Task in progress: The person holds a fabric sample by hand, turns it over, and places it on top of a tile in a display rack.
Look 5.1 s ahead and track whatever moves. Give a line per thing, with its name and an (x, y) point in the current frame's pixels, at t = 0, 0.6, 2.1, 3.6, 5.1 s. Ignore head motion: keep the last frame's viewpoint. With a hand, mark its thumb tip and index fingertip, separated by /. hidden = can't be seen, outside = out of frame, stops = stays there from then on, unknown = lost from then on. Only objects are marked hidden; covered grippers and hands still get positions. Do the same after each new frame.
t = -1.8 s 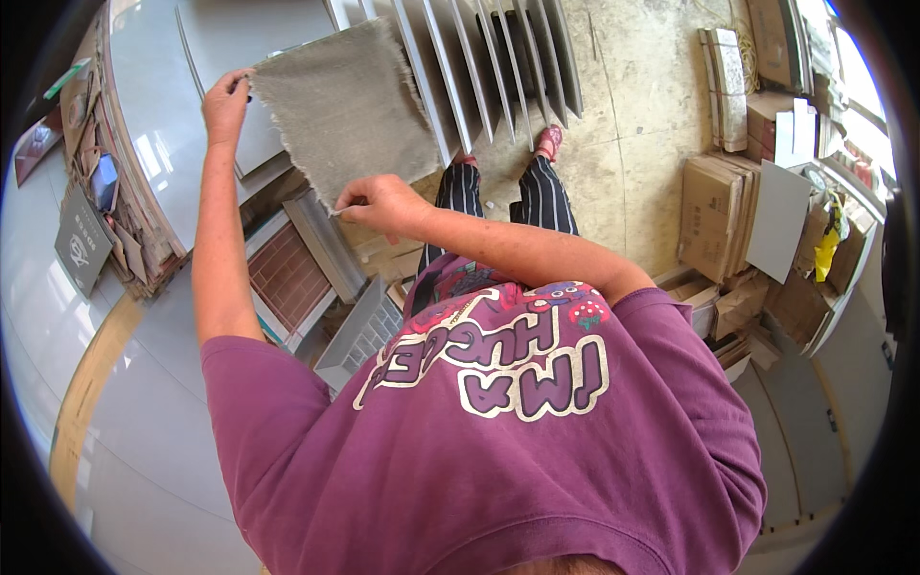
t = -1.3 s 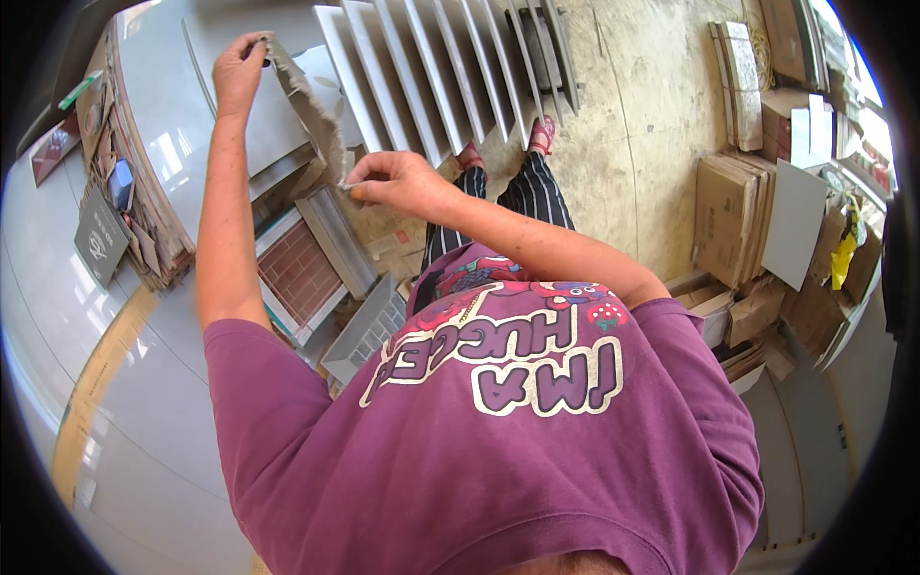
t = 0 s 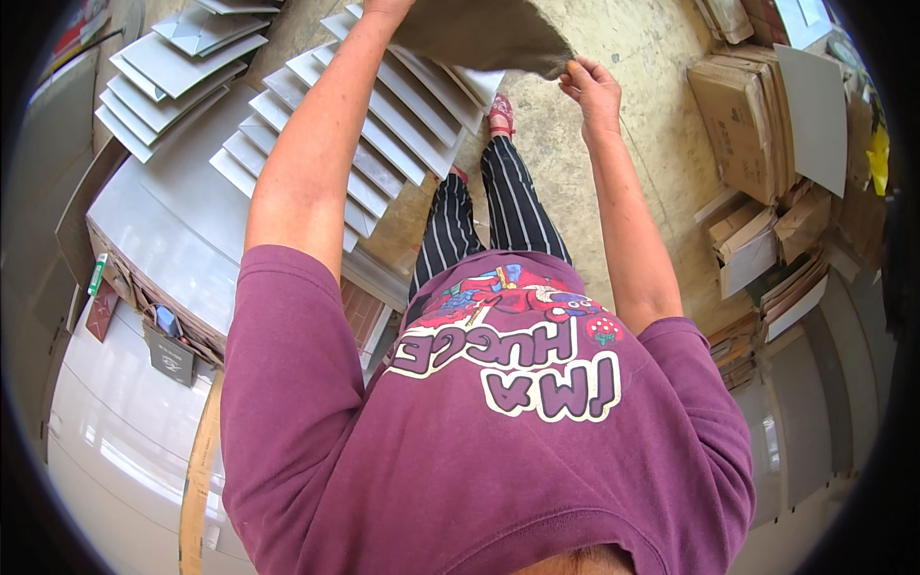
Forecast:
gray-brown frayed fabric sample: (477, 32) (427, 54) (246, 231) (417, 68) (292, 199)
left hand: outside (346, 31)/(347, 28) (180, 200)/(181, 191) (318, 58)/(320, 56) (233, 147)/(234, 142)
right hand: (570, 63)/(569, 60) (471, 116)/(471, 112) (294, 266)/(294, 262) (465, 135)/(464, 131) (353, 212)/(354, 208)

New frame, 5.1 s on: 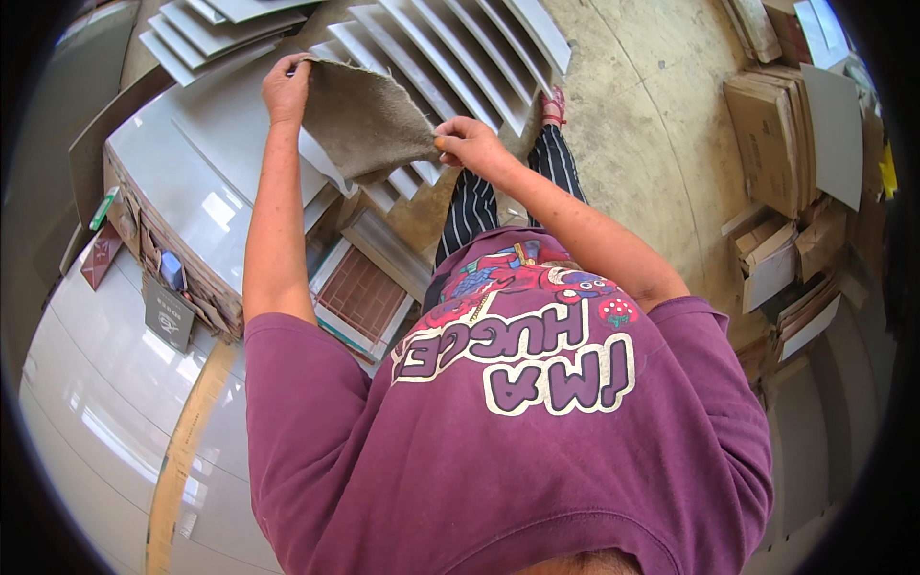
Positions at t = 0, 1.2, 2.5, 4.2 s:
gray-brown frayed fabric sample: (365, 119) (615, 26) (279, 183) (599, 23)
left hand: (307, 57)/(307, 55) outside (195, 182)/(194, 176) outside
right hand: (436, 140)/(435, 139) (625, 67)/(625, 64) (319, 254)/(317, 249) (614, 57)/(613, 53)

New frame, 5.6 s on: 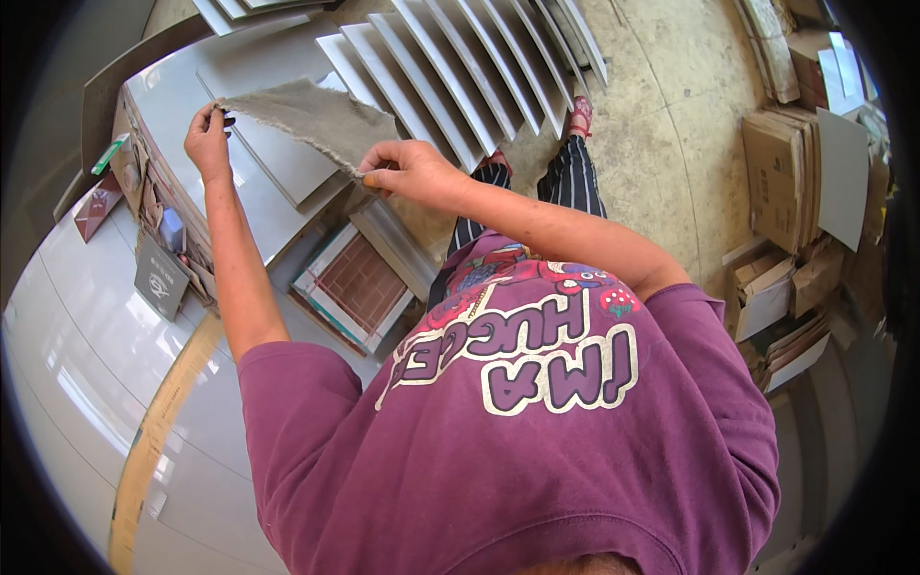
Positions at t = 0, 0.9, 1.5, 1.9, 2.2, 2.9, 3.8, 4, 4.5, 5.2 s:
gray-brown frayed fabric sample: (319, 118) (583, 45) (612, 34) (487, 57) (408, 102) (379, 95) (609, 42) (671, 55) (559, 42) (393, 99)
left hand: (219, 109)/(222, 102) outside outside (377, 52)/(377, 52) (292, 116)/(293, 111) (298, 43)/(301, 36) outside outside outside (274, 116)/(276, 112)
right hand: (371, 180)/(367, 178) (654, 89)/(650, 87) (626, 90)/(625, 86) (515, 140)/(514, 137) (434, 188)/(433, 184) (444, 148)/(441, 146) (673, 85)/(670, 83) (682, 84)/(679, 80) (572, 105)/(570, 103) (424, 185)/(421, 181)

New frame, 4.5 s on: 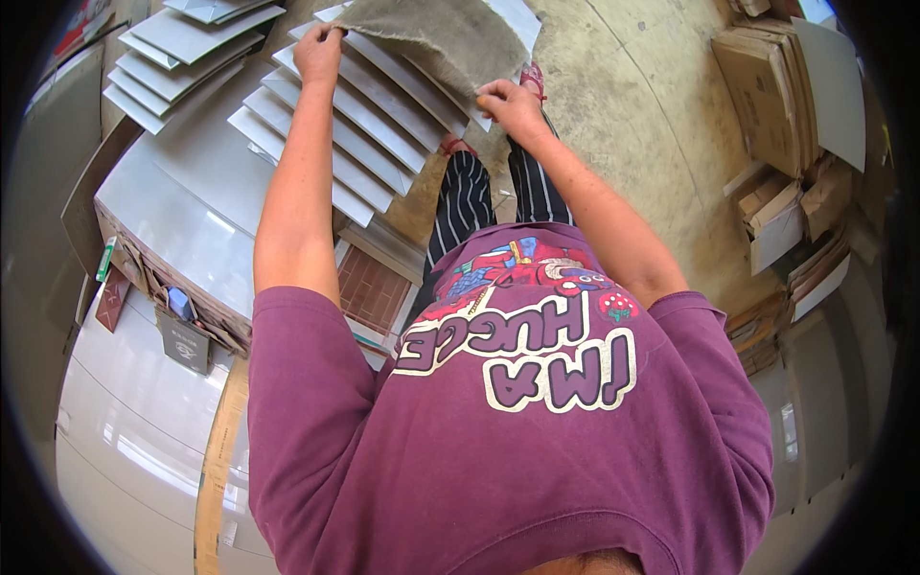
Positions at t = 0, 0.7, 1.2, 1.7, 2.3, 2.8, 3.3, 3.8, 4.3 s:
gray-brown frayed fabric sample: (448, 36) (305, 158) (266, 193) (409, 66) (550, 10) (397, 77) (296, 195) (252, 241) (353, 132)
left hand: (342, 24)/(343, 23) (219, 201)/(220, 195) (175, 186)/(175, 179) outside outside (289, 86)/(289, 84) (211, 232)/(211, 225) (166, 238)/(164, 231) (304, 53)/(305, 47)
right hand: (482, 99)/(481, 95) (348, 235)/(347, 230) (321, 233)/(319, 230) (482, 85)/(479, 84) (566, 55)/(564, 51) (439, 155)/(437, 151) (343, 258)/(344, 251) (303, 279)/(301, 274) (419, 147)/(419, 144)

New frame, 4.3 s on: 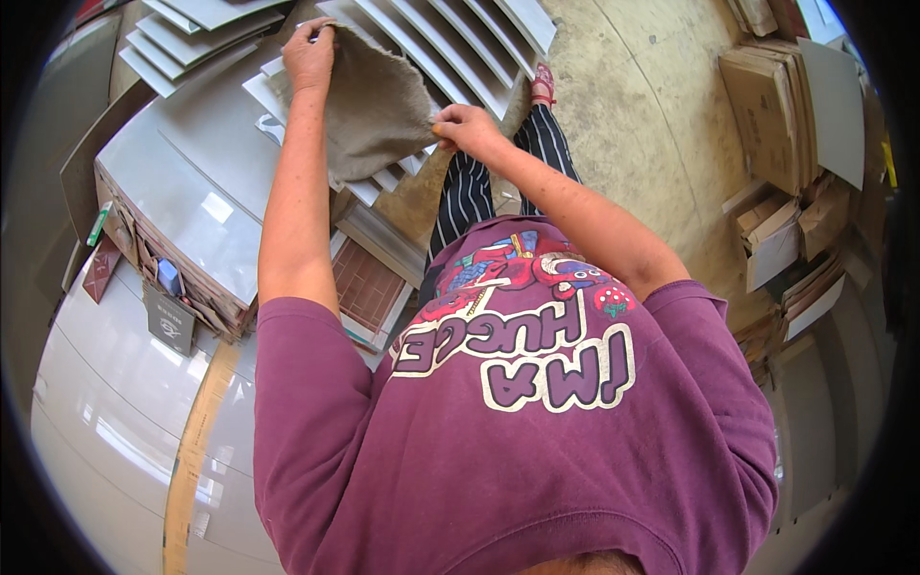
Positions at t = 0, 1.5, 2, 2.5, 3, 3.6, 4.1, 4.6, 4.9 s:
gray-brown frayed fabric sample: (371, 103) (421, 58) (427, 83) (415, 90) (294, 80) (375, 141) (279, 116) (349, 103) (349, 103)
left hand: (332, 22)/(333, 17) (331, 87)/(333, 85) (344, 147)/(344, 142) (341, 140)/(342, 133) (216, 170)/(213, 160) (324, 213)/(321, 204) (219, 226)/(212, 215) (353, 196)/(353, 184) (366, 199)/(369, 190)
right hand: (436, 125)/(436, 123) (504, 113)/(505, 109) (513, 131)/(513, 125) (524, 127)/(523, 122) (424, 93)/(424, 83) (438, 151)/(433, 145) (324, 82)/(317, 70) (460, 138)/(459, 124) (516, 137)/(520, 128)

